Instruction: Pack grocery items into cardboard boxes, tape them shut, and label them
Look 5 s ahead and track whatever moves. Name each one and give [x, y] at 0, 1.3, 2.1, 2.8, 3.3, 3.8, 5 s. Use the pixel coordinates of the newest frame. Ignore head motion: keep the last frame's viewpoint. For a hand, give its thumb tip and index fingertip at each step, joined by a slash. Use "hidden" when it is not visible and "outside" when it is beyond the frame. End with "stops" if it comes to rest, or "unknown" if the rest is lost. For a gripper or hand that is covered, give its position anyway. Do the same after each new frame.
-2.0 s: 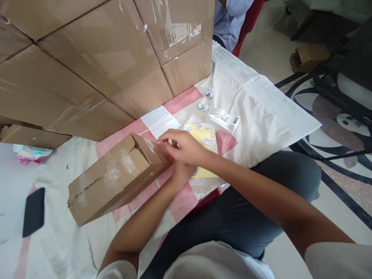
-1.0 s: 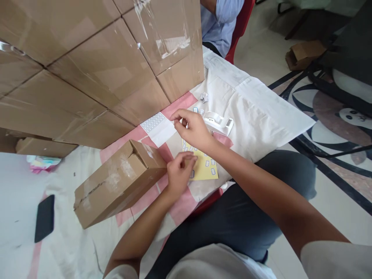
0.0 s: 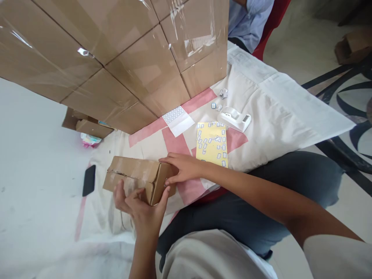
brown cardboard box with tape patches: [139, 180] [144, 167] [280, 63] [247, 37] [245, 40] stops
brown cardboard box: hidden hidden hidden hidden hidden [84, 123] [57, 136]
left hand: [169, 186]/[146, 187] [168, 181]/[131, 172] [279, 92]/[276, 68] [253, 52]/[248, 36] [205, 104]/[207, 105] [96, 152]/[79, 152] unknown
right hand: [166, 184]/[158, 159] [170, 179]/[175, 161] [292, 91]/[288, 92] [273, 100]/[272, 101] [270, 93]/[271, 93] [129, 139]/[119, 140] [70, 145]/[78, 145]

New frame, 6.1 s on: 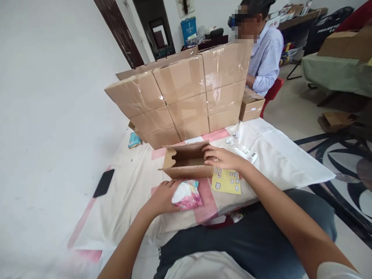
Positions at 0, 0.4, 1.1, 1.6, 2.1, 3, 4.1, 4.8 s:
brown cardboard box: [187, 161] [187, 161] [190, 179] [188, 195] [192, 182] [189, 178] [188, 176] [184, 175]
pink and white pouch: [187, 195] [178, 222] [179, 162] [192, 176] [193, 167] [192, 172] [188, 174] hidden
left hand: [179, 208]/[183, 182] [171, 235]/[169, 205] [173, 176]/[173, 145] [186, 191]/[188, 160] [190, 179]/[192, 156] [186, 179]/[193, 167] [176, 172]/[175, 154] [176, 169]/[174, 159]
right hand: [205, 161]/[205, 163] [207, 163]/[203, 160] [212, 171]/[214, 171] [216, 171]/[215, 172] [218, 171]/[221, 169] [218, 172]/[221, 170] [214, 172]/[211, 163] [222, 158]/[223, 155]

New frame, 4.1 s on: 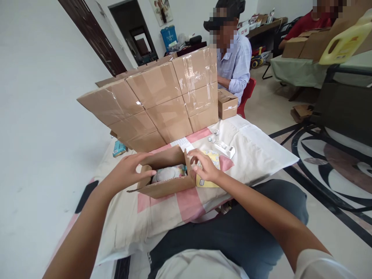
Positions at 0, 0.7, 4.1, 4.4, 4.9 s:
right hand: [192, 168]/[188, 159] [200, 154]/[201, 151] [223, 144]/[228, 147] [224, 145]/[227, 146] [223, 145]/[225, 145]

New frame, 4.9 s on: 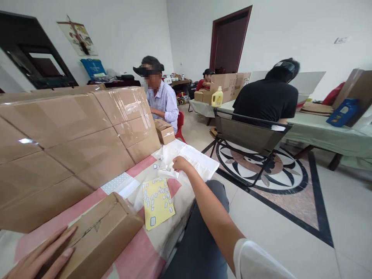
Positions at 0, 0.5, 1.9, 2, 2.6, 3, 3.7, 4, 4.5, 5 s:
brown cardboard box: hidden [97, 240] [86, 228] [86, 227] [86, 227] [84, 234] [38, 239] stops
strip of clear tape: hidden hidden [175, 176] [176, 176] [176, 176] [162, 186] [99, 230] [104, 223] [99, 228] [90, 209]
right hand: [168, 168]/[170, 167] [169, 166]/[171, 166] [173, 169]/[181, 166] [173, 168]/[181, 166] [175, 173]/[183, 169] [171, 168]/[183, 167] [125, 232]/[111, 238] [127, 228]/[117, 231] [116, 238]/[109, 243] [112, 205]/[123, 203]

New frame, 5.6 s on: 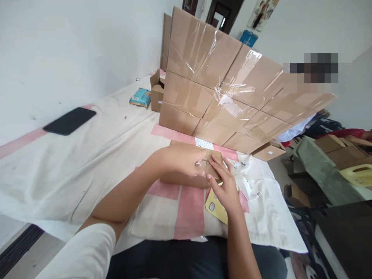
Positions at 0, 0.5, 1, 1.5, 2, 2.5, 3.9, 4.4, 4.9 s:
brown cardboard box: [191, 167] [191, 168] [194, 168] [240, 191] [253, 168] [260, 156] [258, 146] stops
large taped cardboard divider: [230, 97] [230, 97] [230, 97] [230, 97] [230, 97] [230, 97] [211, 94] [210, 91] [229, 85]
left hand: [205, 173]/[198, 167] [201, 162]/[194, 163] [204, 157]/[197, 152] [192, 134]/[190, 135] [177, 140]/[176, 138] [178, 139]/[174, 138] [169, 127]/[161, 116] [170, 126]/[162, 113] [137, 98]/[129, 92]
right hand: [207, 174]/[208, 161] [208, 174]/[208, 162] [208, 178]/[216, 157] [262, 216]/[278, 200] unknown

